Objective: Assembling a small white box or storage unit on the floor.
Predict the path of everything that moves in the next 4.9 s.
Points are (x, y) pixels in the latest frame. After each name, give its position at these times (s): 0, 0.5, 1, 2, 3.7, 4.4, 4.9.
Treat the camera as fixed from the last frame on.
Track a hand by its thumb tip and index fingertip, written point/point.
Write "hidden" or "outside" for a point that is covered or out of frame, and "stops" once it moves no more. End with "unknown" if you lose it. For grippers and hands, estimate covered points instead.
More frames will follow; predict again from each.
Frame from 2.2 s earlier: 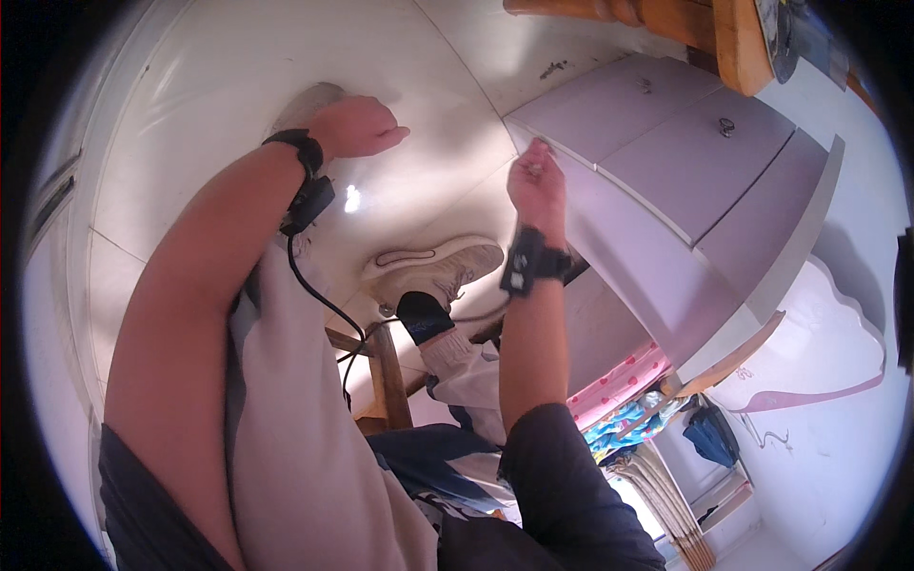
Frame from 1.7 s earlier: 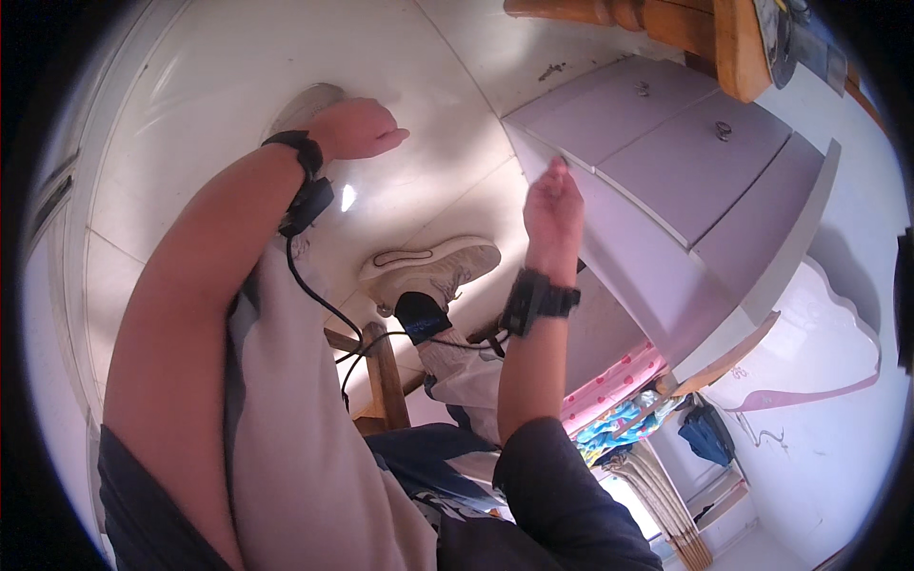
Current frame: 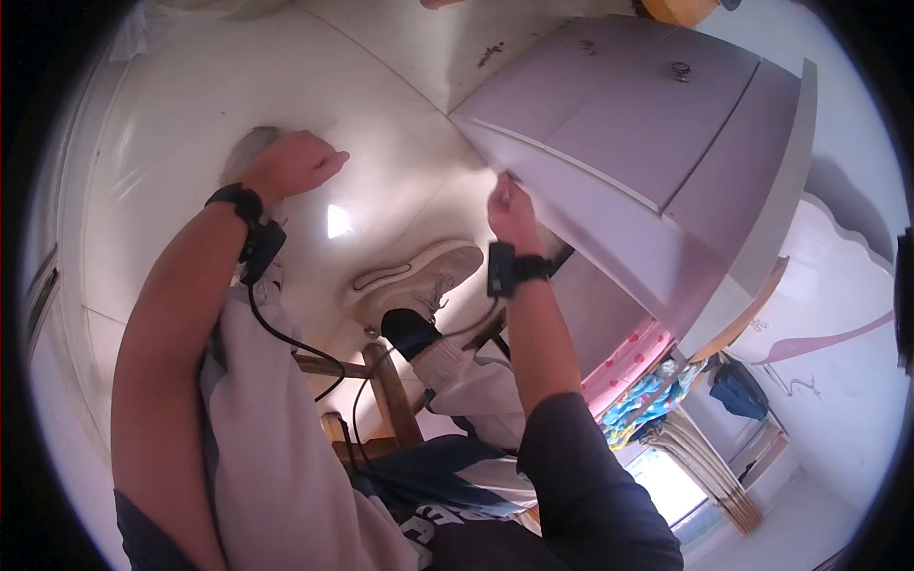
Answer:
small folded whitish wipe: (510, 180) (532, 201) (507, 174) (508, 197) (516, 191) (529, 202) (527, 182)
right hand: (505, 184)/(506, 178) (534, 195)/(527, 188) (492, 183)/(496, 173) (499, 206)/(501, 202) (502, 211)/(521, 185) (529, 195)/(525, 198) (519, 181)/(515, 200)

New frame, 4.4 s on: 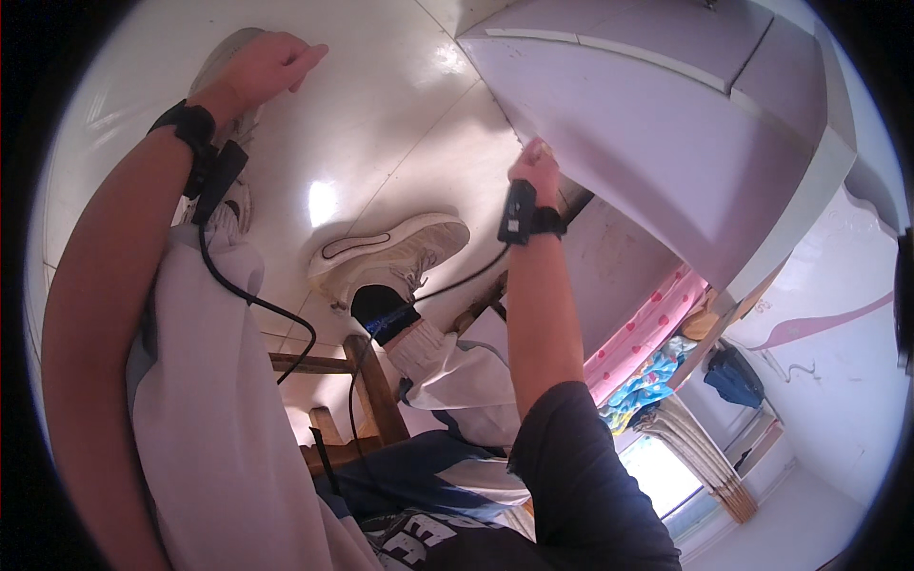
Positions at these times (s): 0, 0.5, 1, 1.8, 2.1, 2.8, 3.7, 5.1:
small folded whitish wipe: (538, 147) (538, 121) (493, 55) (496, 59) (574, 160) (524, 109) (545, 158) (537, 161)
right hand: (539, 137)/(533, 144) (530, 117)/(522, 143) (490, 45)/(489, 70) (493, 51)/(493, 80) (547, 129)/(546, 144) (516, 102)/(514, 121) (547, 158)/(544, 161) (543, 178)/(547, 173)

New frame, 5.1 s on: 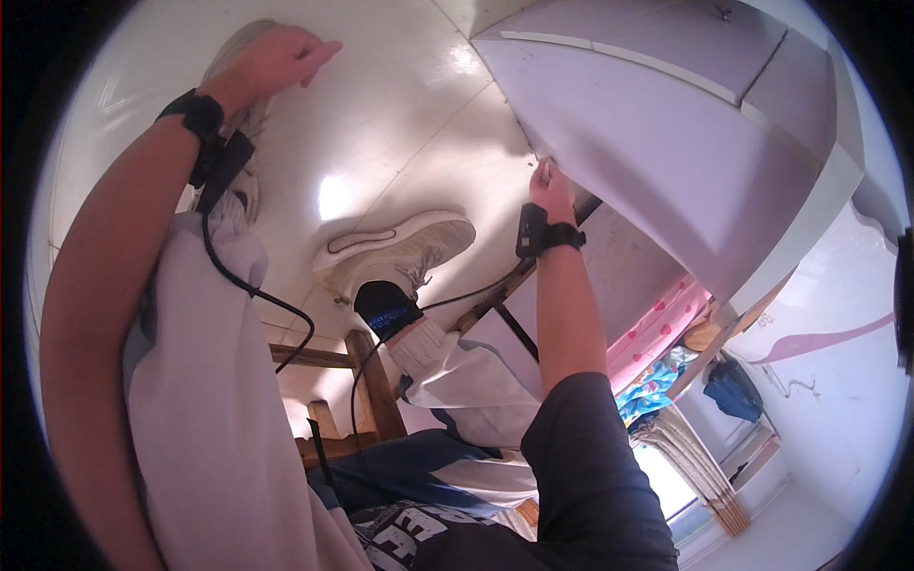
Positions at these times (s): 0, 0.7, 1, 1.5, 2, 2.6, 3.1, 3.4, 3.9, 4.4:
small folded whitish wipe: (548, 163) (559, 198) (545, 203) (498, 88) (567, 70) (493, 7) (539, 90) (548, 86) (613, 159) (580, 90)
left hand: (349, 38)/(307, 66) (487, 149)/(462, 138) (545, 219)/(521, 210) (499, 97)/(483, 90) (567, 78)/(565, 66) (495, 9)/(487, 14) (545, 80)/(538, 90) (550, 78)/(542, 86) (618, 156)/(605, 158) (589, 81)/(582, 90)
right hand: (553, 180)/(558, 176) (562, 203)/(555, 194) (548, 217)/(529, 211) (500, 237)/(489, 230) (453, 239)/(439, 233) (457, 239)/(437, 279) stops

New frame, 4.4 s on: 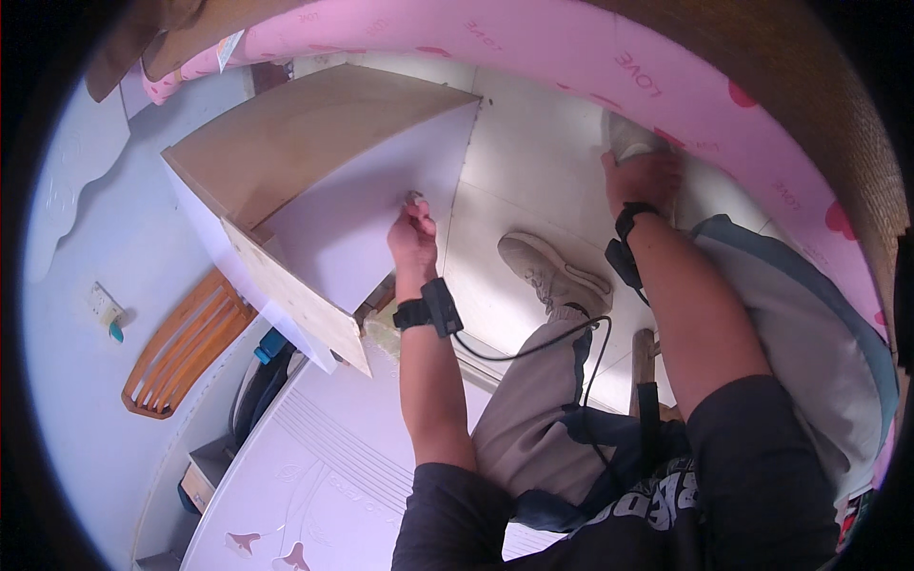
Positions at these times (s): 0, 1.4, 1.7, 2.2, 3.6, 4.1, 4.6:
small folded whitish wipe: (411, 198) (452, 186) (459, 152) (450, 207) (463, 211) (482, 109) (478, 55)
left hand: (403, 206)/(410, 201) (444, 184)/(450, 181) (444, 160)/(454, 158) (443, 198)/(450, 199) (464, 203)/(475, 202) (476, 118)/(489, 119) (481, 65)/(496, 69)

